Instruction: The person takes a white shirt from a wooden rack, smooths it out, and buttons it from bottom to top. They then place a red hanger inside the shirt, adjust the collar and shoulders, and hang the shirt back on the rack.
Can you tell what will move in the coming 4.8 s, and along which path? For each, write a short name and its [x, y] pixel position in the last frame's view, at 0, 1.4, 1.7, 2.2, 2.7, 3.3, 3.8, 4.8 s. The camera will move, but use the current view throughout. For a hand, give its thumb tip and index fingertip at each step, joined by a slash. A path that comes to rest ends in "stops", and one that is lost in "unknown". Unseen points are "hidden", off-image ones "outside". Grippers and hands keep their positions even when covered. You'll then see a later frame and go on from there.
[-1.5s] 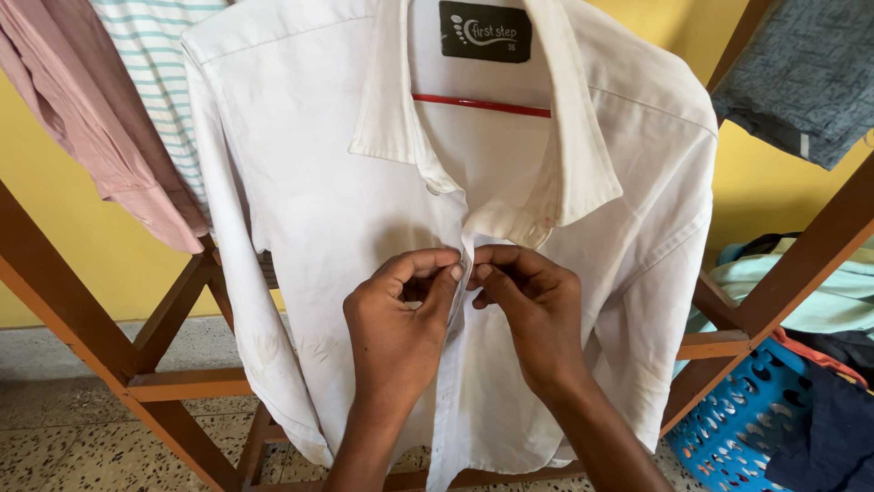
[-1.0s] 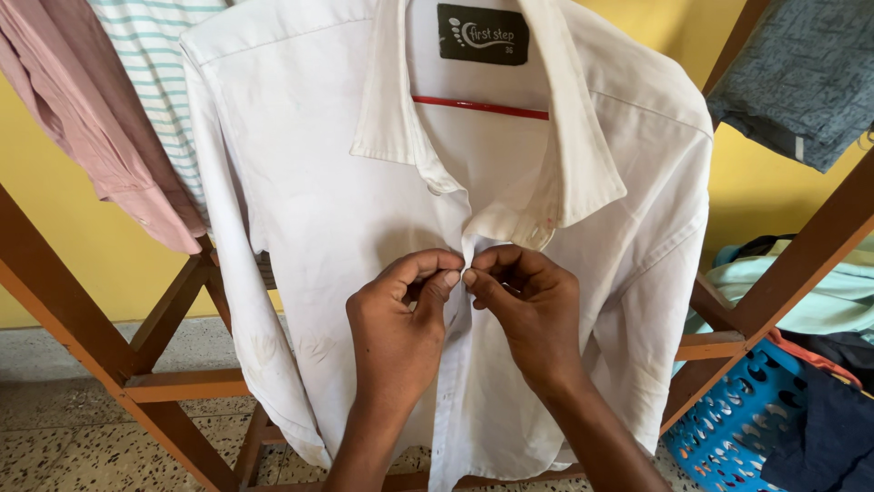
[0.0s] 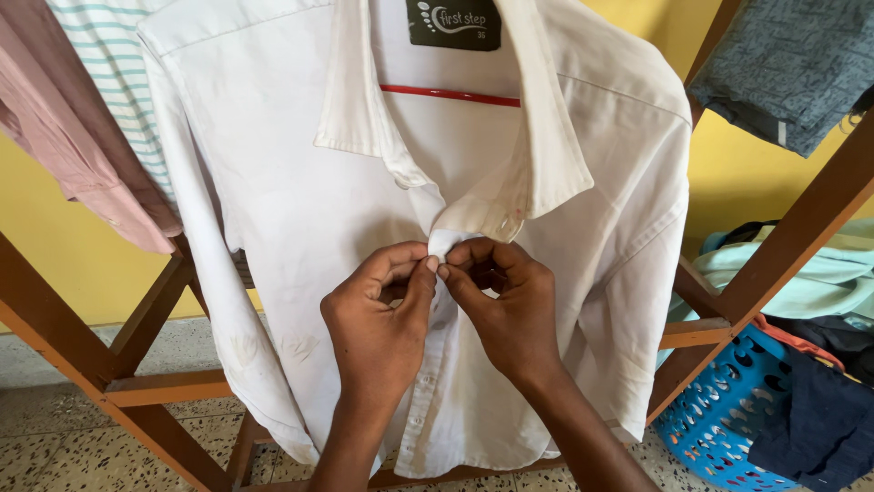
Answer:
left hand: [430, 261]/[429, 249] [429, 258]/[385, 230] [435, 262]/[391, 230] [420, 278]/[389, 223] [412, 313]/[414, 285] [401, 336]/[391, 292] [395, 329]/[397, 311] [403, 346]/[401, 315]
right hand: [444, 269]/[452, 260] [453, 270]/[458, 266] [464, 265]/[457, 271] [450, 288]/[442, 267] [468, 312]/[470, 298] [514, 314]/[526, 255] [517, 309]/[519, 258] [414, 363]/[429, 322]

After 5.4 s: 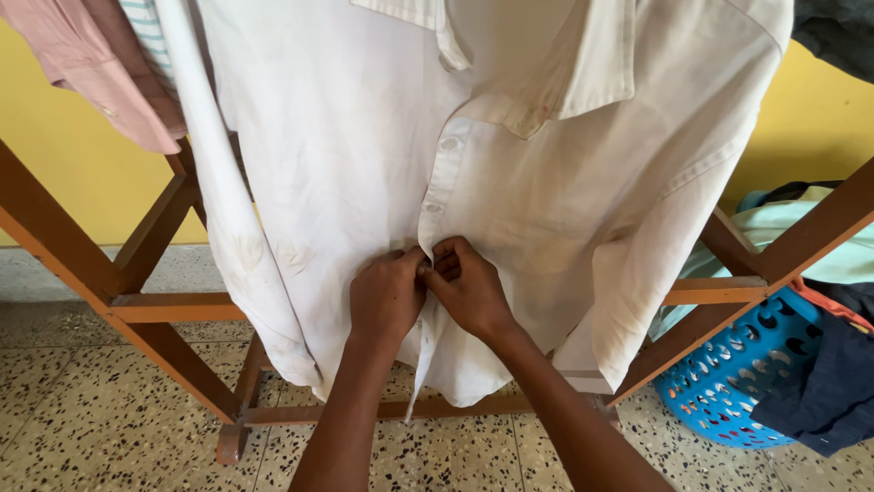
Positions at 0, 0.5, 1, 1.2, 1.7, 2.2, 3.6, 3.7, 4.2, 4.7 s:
white button-up shirt: [448, 159] [455, 160] [465, 155] [466, 158] [462, 156] [458, 166] stops
left hand: [418, 272]/[420, 264] [434, 262]/[429, 233] [450, 260]/[448, 240] [465, 256]/[455, 233] [449, 252]/[449, 239] [441, 275]/[435, 268] [443, 296]/[447, 292] [444, 294]/[446, 287] [452, 294]/[452, 287] [451, 299]/[457, 288]
right hand: [424, 273]/[435, 256] [448, 263]/[448, 258] [480, 252]/[484, 252] [477, 256]/[480, 254] [472, 262]/[476, 259] [452, 267]/[460, 276] [471, 294]/[454, 299] [478, 287]/[459, 296] [478, 293]/[462, 290] [466, 301]/[466, 301]

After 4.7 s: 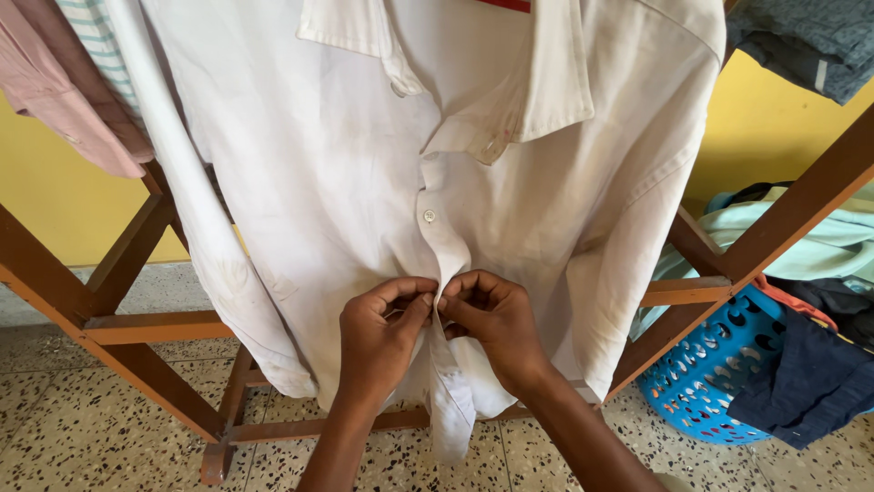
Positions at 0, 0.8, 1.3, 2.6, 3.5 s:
left hand: [430, 297]/[436, 287] [429, 285]/[429, 284] [435, 290]/[428, 261] [388, 292]/[384, 264] [389, 252]/[381, 213]
right hand: [444, 299]/[445, 298] [438, 303]/[445, 291] [452, 297]/[456, 290] [471, 284]/[478, 245] [461, 247]/[463, 199]

